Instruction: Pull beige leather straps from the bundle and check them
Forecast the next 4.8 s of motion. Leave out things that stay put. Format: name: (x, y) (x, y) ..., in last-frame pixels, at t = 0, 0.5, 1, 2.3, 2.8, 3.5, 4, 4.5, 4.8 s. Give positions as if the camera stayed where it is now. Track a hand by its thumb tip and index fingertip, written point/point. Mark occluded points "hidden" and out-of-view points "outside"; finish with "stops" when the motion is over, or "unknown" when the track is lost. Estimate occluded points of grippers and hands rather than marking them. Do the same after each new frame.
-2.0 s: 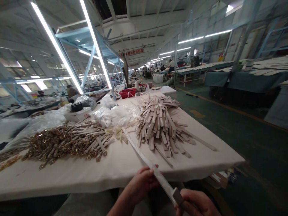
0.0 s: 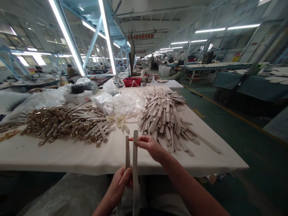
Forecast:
long beige leather strap: (135, 183) (134, 185) (121, 205) hidden hidden hidden hidden hidden hidden
tied bundle of beige leather straps: (162, 109) (162, 109) (162, 109) (162, 109) (162, 109) (164, 106) (170, 115) (172, 111) (171, 108)
beige leather strap: hidden hidden hidden hidden hidden hidden (159, 114) (159, 111) (150, 115)
left hand: (131, 166)/(132, 178) (132, 168)/(135, 178) outside/(92, 211) unknown
right hand: (134, 141)/(133, 142) (132, 143)/(129, 146) (134, 137)/(132, 136) (163, 142)/(160, 143) unknown

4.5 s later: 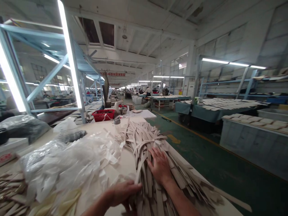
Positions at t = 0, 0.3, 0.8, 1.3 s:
beige leather strap: (139, 171) (126, 183) (125, 188) (125, 192)
left hand: (141, 182)/(145, 194) (123, 137)/(128, 149) unknown

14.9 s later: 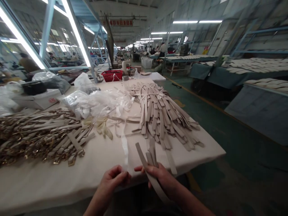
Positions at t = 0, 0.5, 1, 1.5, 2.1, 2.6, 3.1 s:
small bunch of beige leather straps: (154, 177) (139, 159) (141, 158) (142, 155) (147, 153) (157, 180) (150, 171)
thin white strip: (125, 147) (126, 169) (129, 170) (135, 170) (141, 167) (121, 144) hidden
left hand: (128, 172)/(126, 179) (131, 188)/(123, 188) (133, 173)/(135, 173) (141, 181)/(141, 184) (146, 175)/(146, 177) (131, 146)/(131, 150) (141, 157)/(141, 158)
right hand: (144, 166)/(139, 172) (127, 155)/(126, 156) (129, 152)/(127, 155) (131, 150)/(129, 154) (138, 144)/(135, 147) (155, 184)/(164, 194) (148, 174)/(157, 181)

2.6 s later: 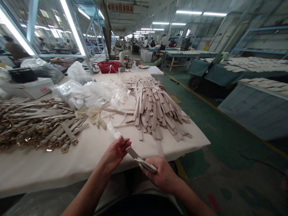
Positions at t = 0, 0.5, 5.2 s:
small bunch of beige leather straps: (145, 164) (140, 158) (169, 178)
left hand: (124, 136)/(123, 139) (132, 145)/(132, 146) (109, 129)/(109, 122)
right hand: (143, 168)/(150, 176) (137, 160)/(145, 166) (160, 183)/(159, 190)

